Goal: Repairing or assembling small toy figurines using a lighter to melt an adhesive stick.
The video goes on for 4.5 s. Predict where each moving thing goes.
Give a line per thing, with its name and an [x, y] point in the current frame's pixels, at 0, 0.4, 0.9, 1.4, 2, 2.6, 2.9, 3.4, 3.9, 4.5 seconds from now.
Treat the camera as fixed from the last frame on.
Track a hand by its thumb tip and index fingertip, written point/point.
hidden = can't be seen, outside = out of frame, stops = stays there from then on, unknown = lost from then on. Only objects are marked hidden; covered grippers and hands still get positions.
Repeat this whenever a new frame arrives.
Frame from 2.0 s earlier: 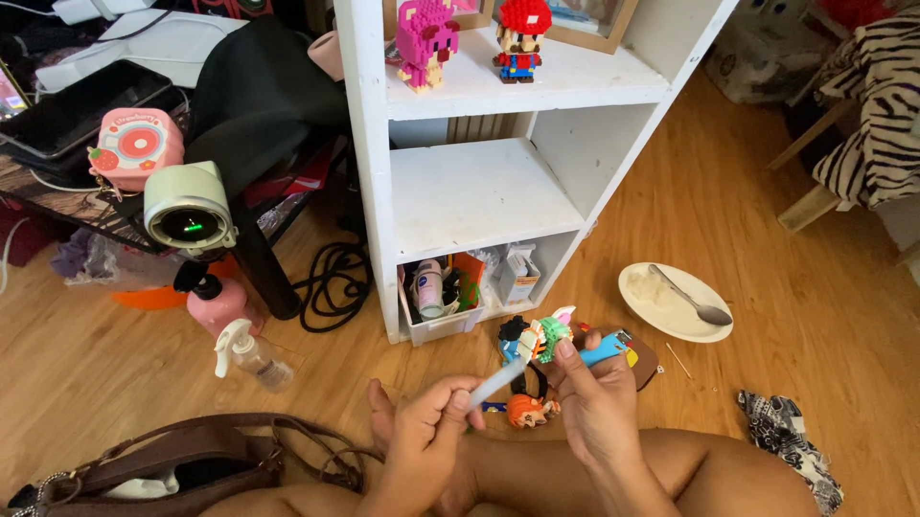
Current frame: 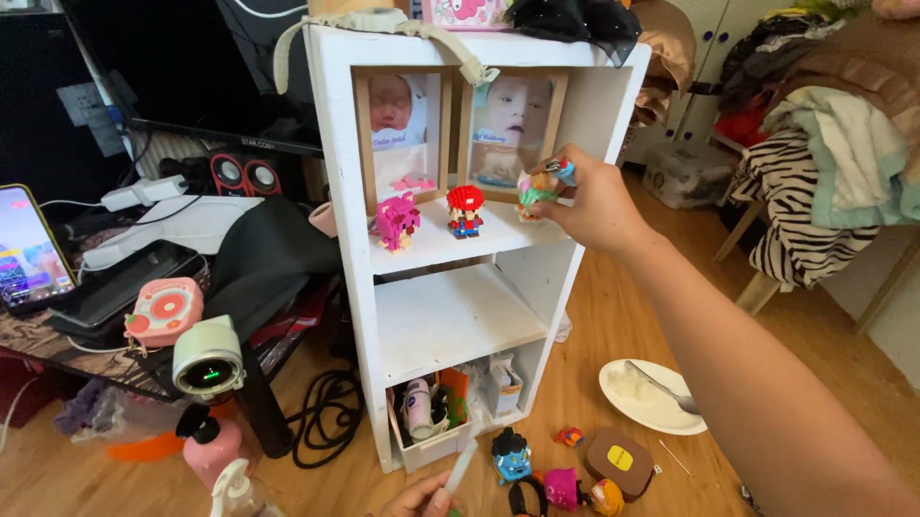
translucent glue stick: [459, 471] [451, 460] [451, 461] [451, 460] [444, 463] [436, 509] [442, 503] [454, 512] [440, 464] [448, 457]
blue lighter: [565, 171] [560, 168] [557, 169] [553, 166] [569, 146] [627, 363] [612, 418] [536, 444] [520, 465] [523, 440]
left hand: [445, 495]/[450, 478] [436, 484]/[442, 464] [437, 484]/[443, 463] [435, 486]/[440, 467] [432, 484]/[438, 463] [433, 484]/[442, 465] [441, 483]/[448, 466] [462, 493]/[465, 475] [436, 476]/[442, 458] [442, 477]/[447, 458]
right hand: [531, 210]/[545, 176] [535, 211]/[544, 177] [534, 212]/[546, 181] [532, 215]/[543, 176] [537, 186]/[565, 161] [597, 371]/[619, 368] [601, 432]/[614, 422] [514, 457]/[527, 451] [517, 491]/[517, 474] [506, 465]/[524, 435]

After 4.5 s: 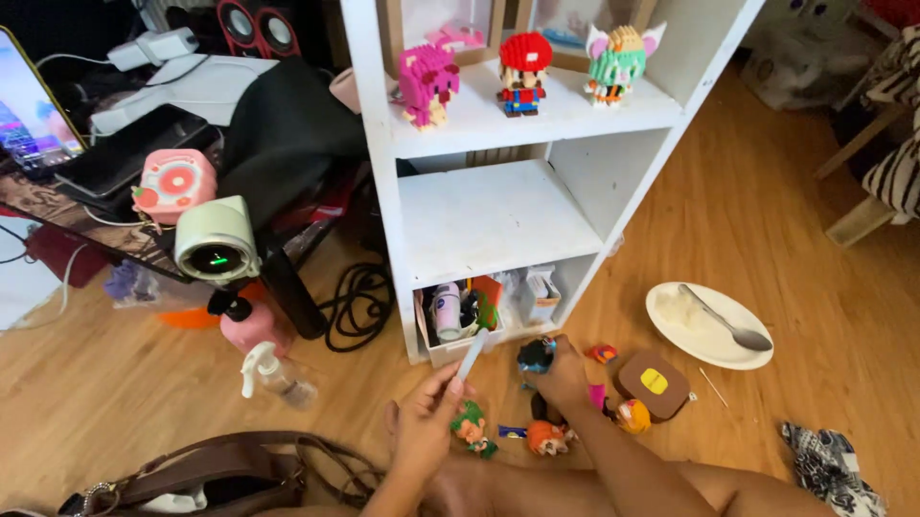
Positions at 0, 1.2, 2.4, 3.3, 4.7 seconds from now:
translucent glue stick: [466, 365] [472, 368] [452, 355] [452, 354] [423, 390]
blue lighter: [548, 352] [514, 157] [471, 398] [513, 381] [516, 370]
blue figurine with black hair: [533, 358] [485, 189] stops
green-haired figurine: [470, 427] [470, 427] [461, 408] [487, 397] [469, 405]
left hand: [458, 383]/[465, 365] [462, 387]/[470, 366] [447, 371]/[452, 352] [445, 370]/[452, 352] [449, 387]/[451, 363]
right hand: [526, 374]/[549, 347] [472, 199]/[512, 155] [452, 432]/[472, 402] [498, 373]/[488, 386] [518, 346]/[518, 381]

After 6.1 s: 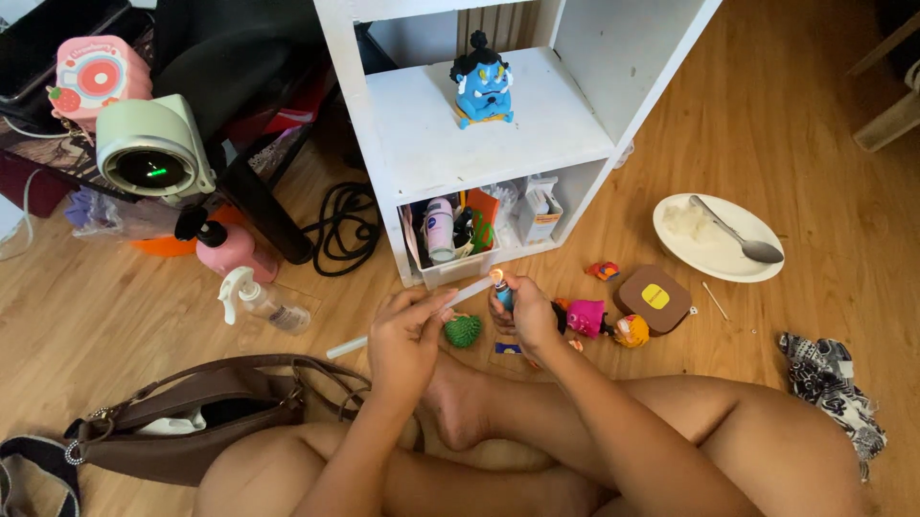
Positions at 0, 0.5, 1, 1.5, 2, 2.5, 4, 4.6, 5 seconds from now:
translucent glue stick: [413, 316] [412, 315] [414, 316] [416, 315] [416, 316] [415, 317] [384, 308] [392, 315] [390, 317]
blue lighter: [503, 293] [504, 295] [508, 292] [509, 293] [507, 295] [508, 295] [556, 243] [567, 239] [567, 240]
green-haired figurine: [461, 329] [461, 329] [461, 329] [461, 329] [461, 329] [461, 329] [512, 261] [513, 253] [511, 252]
left hand: [446, 312]/[452, 287] [448, 312]/[453, 287] [445, 314]/[454, 289] [443, 316]/[455, 290] [451, 314]/[456, 289] [451, 313]/[455, 288] [407, 304]/[404, 279] [423, 314]/[424, 290] [424, 313]/[425, 289]
right hand: [510, 275]/[505, 309] [506, 277]/[506, 309] [512, 273]/[509, 308] [514, 272]/[511, 307] [511, 273]/[510, 308] [514, 273]/[510, 308] [514, 301]/[527, 252] [513, 288]/[544, 240] [512, 287]/[542, 240]

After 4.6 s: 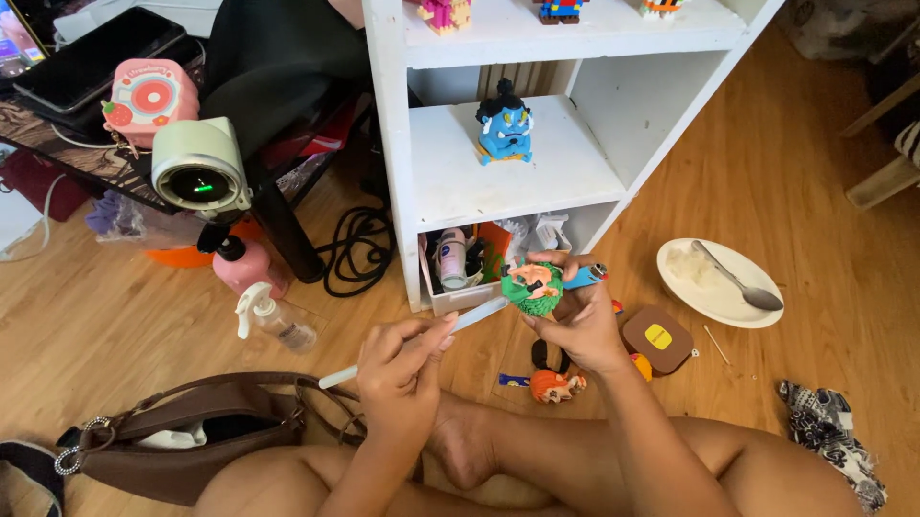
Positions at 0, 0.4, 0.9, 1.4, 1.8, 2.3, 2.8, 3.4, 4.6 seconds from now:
translucent glue stick: [417, 339] [414, 340] [409, 343] [411, 347] [421, 351] [452, 332] [454, 338] [426, 299] [405, 317]
blue lighter: [584, 276] [583, 276] [587, 276] [590, 275] [594, 276] [600, 277] [609, 278] [624, 208] [521, 288]
green-haired figurine: [532, 286] [530, 285] [531, 284] [535, 283] [536, 282] [541, 278] [548, 279] [550, 209] [474, 330]
left hand: [445, 339]/[449, 316] [446, 339]/[450, 315] [442, 336]/[446, 310] [440, 335]/[444, 308] [442, 338]/[447, 314] [442, 338]/[454, 326] [452, 346]/[461, 325] [411, 316]/[424, 303] [479, 362]/[435, 287]
right hand: [528, 320]/[562, 276] [527, 319]/[560, 276] [530, 316]/[565, 276] [529, 315]/[569, 275] [528, 312]/[571, 274] [532, 305]/[581, 271] [541, 304]/[587, 271] [568, 231]/[610, 186] [489, 370]/[483, 285]

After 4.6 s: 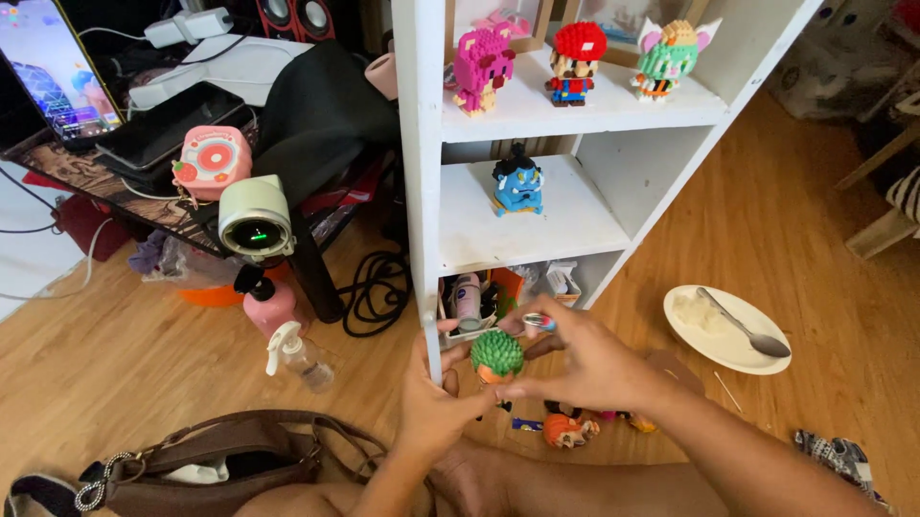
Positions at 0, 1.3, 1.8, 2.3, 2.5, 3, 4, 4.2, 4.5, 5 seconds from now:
translucent glue stick: [433, 349] [430, 362] [434, 359] [432, 354] [431, 354] [429, 353] [507, 374] [505, 373] [502, 370] [493, 352]
blue lighter: [539, 322] hidden hidden hidden hidden hidden [594, 370] [590, 373] [618, 354] [634, 346]
green-haired figurine: [496, 362] [458, 168] [455, 169] stops
magenta toy hat: [608, 416] [608, 416] [608, 416] [608, 416] [608, 416] [608, 416] [608, 416] [605, 389] [606, 383] [595, 384]
left hand: [501, 392]/[460, 322] [492, 373]/[464, 343] [495, 377]/[468, 347] [491, 370]/[465, 339] [491, 369]/[466, 340] [489, 368]/[464, 339] [495, 390]/[495, 375] [496, 389]/[496, 376] [493, 387]/[492, 376] [484, 371]/[482, 360]
right hand: [511, 398]/[505, 320] [453, 176]/[458, 136] [453, 173]/[453, 144] [454, 178]/[452, 163] [445, 176]/[451, 140] [450, 175]/[456, 140] [590, 409]/[591, 377] [594, 410]/[599, 376] [612, 399]/[612, 367] [604, 411]/[616, 354]

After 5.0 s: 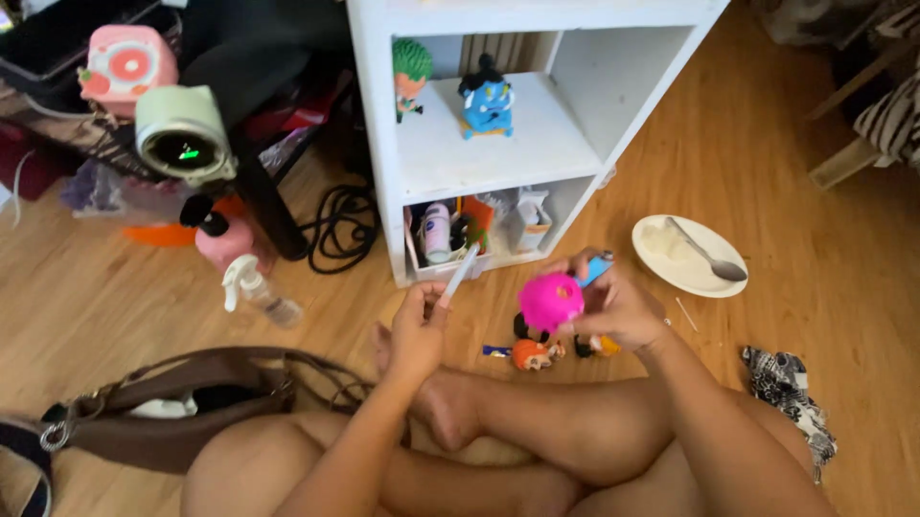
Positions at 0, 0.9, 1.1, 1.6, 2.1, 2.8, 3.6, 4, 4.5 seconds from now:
translucent glue stick: [454, 283] [464, 299] [463, 301] [463, 303] [473, 302] [467, 301] [466, 292] [461, 295] [455, 295]
blue lighter: [594, 269] [794, 319] [763, 344] [754, 289] [535, 298] [585, 267] [581, 264] [514, 340] [524, 315]
magenta toy hat: [551, 300] [769, 306] [737, 339] [715, 379] stops
left hand: [446, 302]/[444, 291] [452, 320]/[450, 308] [451, 319]/[451, 311] [454, 319]/[453, 309] [464, 318]/[464, 307] [457, 316]/[458, 307] [455, 309]/[455, 300] [452, 313]/[453, 301] [446, 309]/[450, 295]
right hand: [562, 333]/[575, 277] [736, 327]/[784, 312] [712, 353]/[755, 333] [709, 299]/[735, 280] [539, 309]/[530, 306] [580, 275]/[577, 269] [566, 278]/[585, 263] [520, 370]/[519, 338] [512, 310]/[520, 325]

